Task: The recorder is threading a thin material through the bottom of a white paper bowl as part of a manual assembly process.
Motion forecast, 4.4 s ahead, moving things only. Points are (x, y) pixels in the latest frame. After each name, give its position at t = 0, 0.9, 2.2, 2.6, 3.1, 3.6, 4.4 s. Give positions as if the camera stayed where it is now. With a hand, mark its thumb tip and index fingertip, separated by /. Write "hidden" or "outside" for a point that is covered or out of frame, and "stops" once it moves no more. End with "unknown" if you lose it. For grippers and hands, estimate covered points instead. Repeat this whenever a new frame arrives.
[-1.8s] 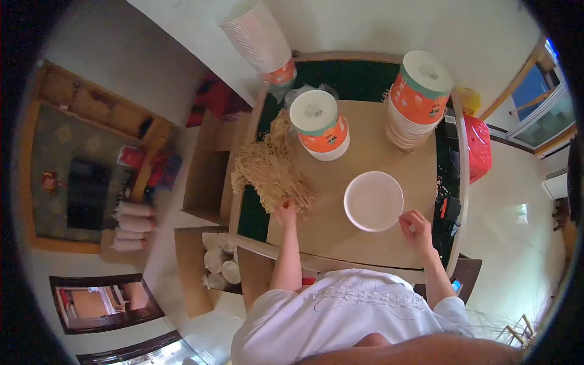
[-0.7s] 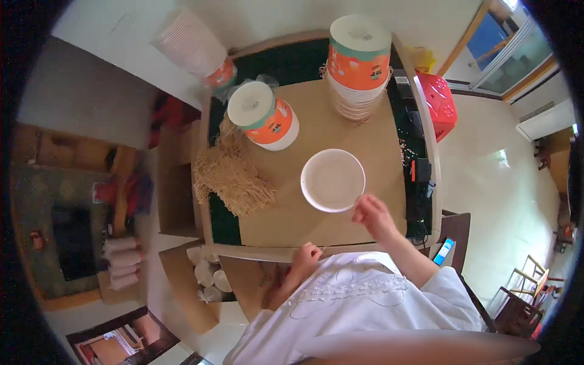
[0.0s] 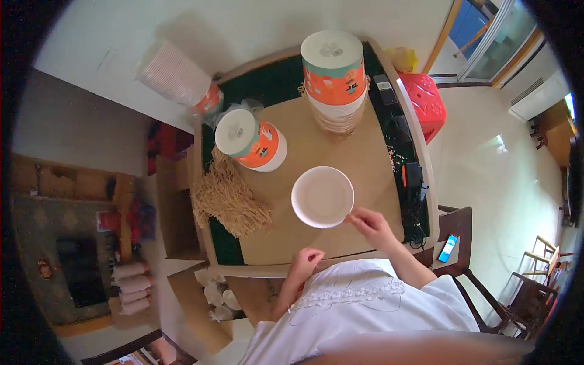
tan twine strand: (337, 235) (323, 238) (332, 239) (321, 233) (295, 204) stops
left hand: (321, 257)/(321, 255) (318, 237)/(320, 244) (323, 241)/(322, 242) (317, 236)/(318, 235) (289, 206)/(287, 199) (290, 209)/(291, 201) (293, 202)/(293, 200)
right hand: (352, 219)/(346, 222) (329, 244)/(332, 235) (332, 244)/(331, 240) (327, 238)/(329, 235) (304, 206)/(306, 203) stops

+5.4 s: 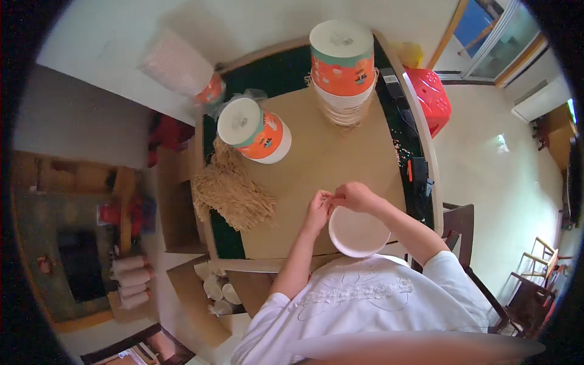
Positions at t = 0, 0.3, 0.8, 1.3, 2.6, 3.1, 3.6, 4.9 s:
tan twine strand: (332, 198) (337, 197) (346, 201) stops
left hand: (330, 196)/(331, 195) (335, 199)/(335, 195) (346, 200)/(344, 200) (350, 197)/(347, 199) (350, 198)/(350, 197) (347, 197)/(349, 199) (346, 200)/(348, 201) (348, 201)/(349, 198)
right hand: (337, 202)/(340, 200) (341, 201)/(343, 199) (351, 183)/(354, 192) (354, 191)/(357, 197) (356, 196)/(356, 195) (353, 201)/(353, 198) (355, 204)/(351, 199) (352, 199)/(352, 197)

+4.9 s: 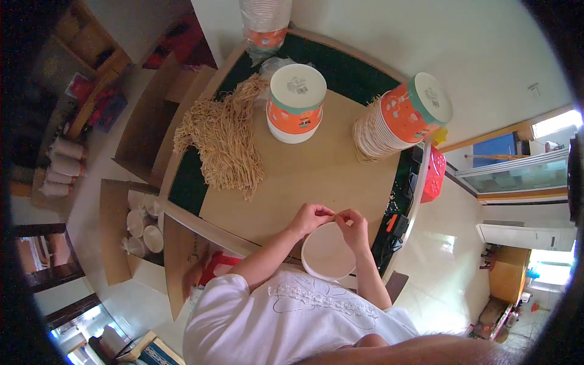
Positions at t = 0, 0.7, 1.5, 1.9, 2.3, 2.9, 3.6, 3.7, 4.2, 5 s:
right hand: (339, 218)/(339, 217) (344, 212)/(342, 211) (344, 206)/(345, 213) (343, 209)/(343, 209) (342, 211)/(344, 210) (343, 217)/(341, 214) (341, 214)/(342, 213) (341, 214)/(342, 213) (339, 212)/(342, 212) (335, 217)/(336, 217)

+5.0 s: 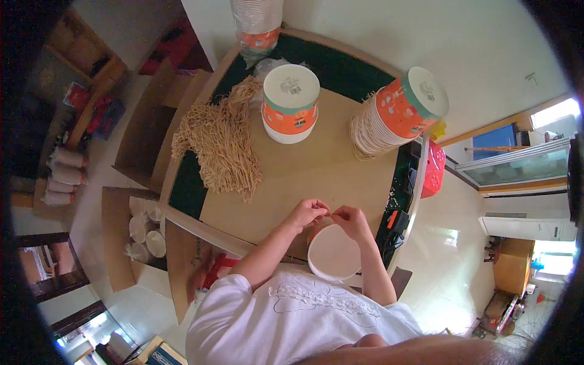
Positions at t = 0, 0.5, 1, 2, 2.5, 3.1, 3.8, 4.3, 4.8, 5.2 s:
tan twine strand: (328, 215) (333, 216) (335, 213) (332, 209) (331, 207) (333, 206) (334, 205) (342, 199) (346, 207) (348, 205)
left hand: (326, 210)/(327, 210) (329, 212)/(329, 209) (332, 214)/(331, 211) (329, 206)/(331, 207) (328, 205)/(330, 207) (330, 202)/(330, 204) (332, 199)/(332, 201) (340, 190)/(340, 192) (341, 193)/(341, 193) (342, 196)/(342, 195)
right hand: (334, 216)/(335, 216) (338, 215)/(339, 215) (339, 214)/(338, 215) (337, 210)/(339, 209) (336, 211)/(335, 209) (337, 208)/(339, 208) (337, 208)/(336, 206) (346, 200)/(342, 205) (347, 198)/(344, 200) (349, 192)/(348, 193)

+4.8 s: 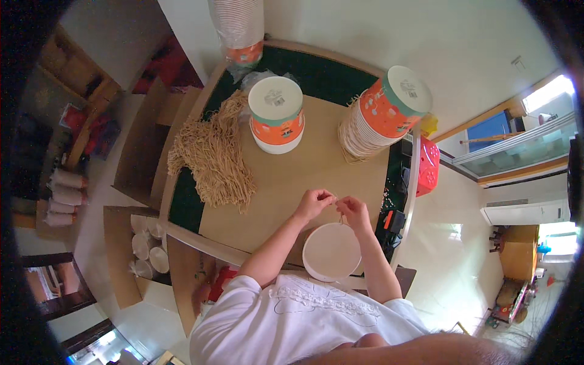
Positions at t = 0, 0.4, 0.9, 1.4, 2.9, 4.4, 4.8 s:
tan twine strand: (340, 212) (342, 209) (342, 213) (340, 206) (335, 205) (327, 198) (334, 214)
left hand: (334, 198)/(334, 199) (335, 200)/(335, 200) (337, 206)/(336, 205) (334, 198)/(335, 197) (329, 187)/(328, 190) (320, 185)/(318, 184) (333, 213)/(336, 207)
right hand: (340, 203)/(338, 205) (342, 196)/(341, 197) (351, 189)/(351, 190) (342, 198)/(341, 203) (340, 202)/(339, 203) (338, 204)/(338, 209) (340, 213)/(339, 217)

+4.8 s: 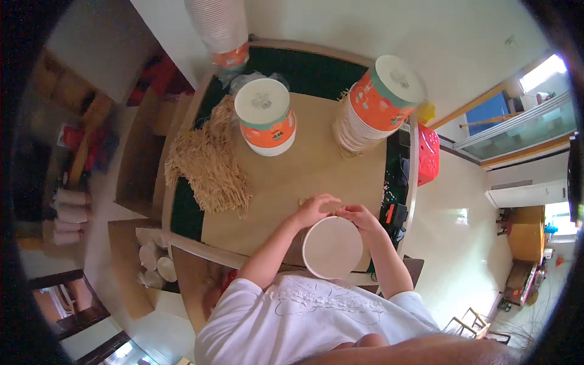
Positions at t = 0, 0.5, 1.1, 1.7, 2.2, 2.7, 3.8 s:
white paper bowl: (332, 247) (331, 255) (328, 258) (323, 252) (314, 258) (321, 256) (311, 234)
tan twine strand: (332, 212) (305, 201) (309, 202) (336, 219) (333, 221) (374, 229) (400, 257)
left hand: (332, 212)/(334, 205) (326, 214)/(328, 211) (323, 216)/(323, 214) (329, 216)/(330, 210) (330, 228)/(326, 227) (321, 236)/(324, 220) (290, 215)/(290, 209)
right hand: (339, 211)/(338, 215) (336, 217)/(333, 223) (331, 225)/(331, 229) (340, 218)/(339, 219) (340, 211)/(340, 212) (422, 204)/(418, 205) (459, 241)/(457, 239)

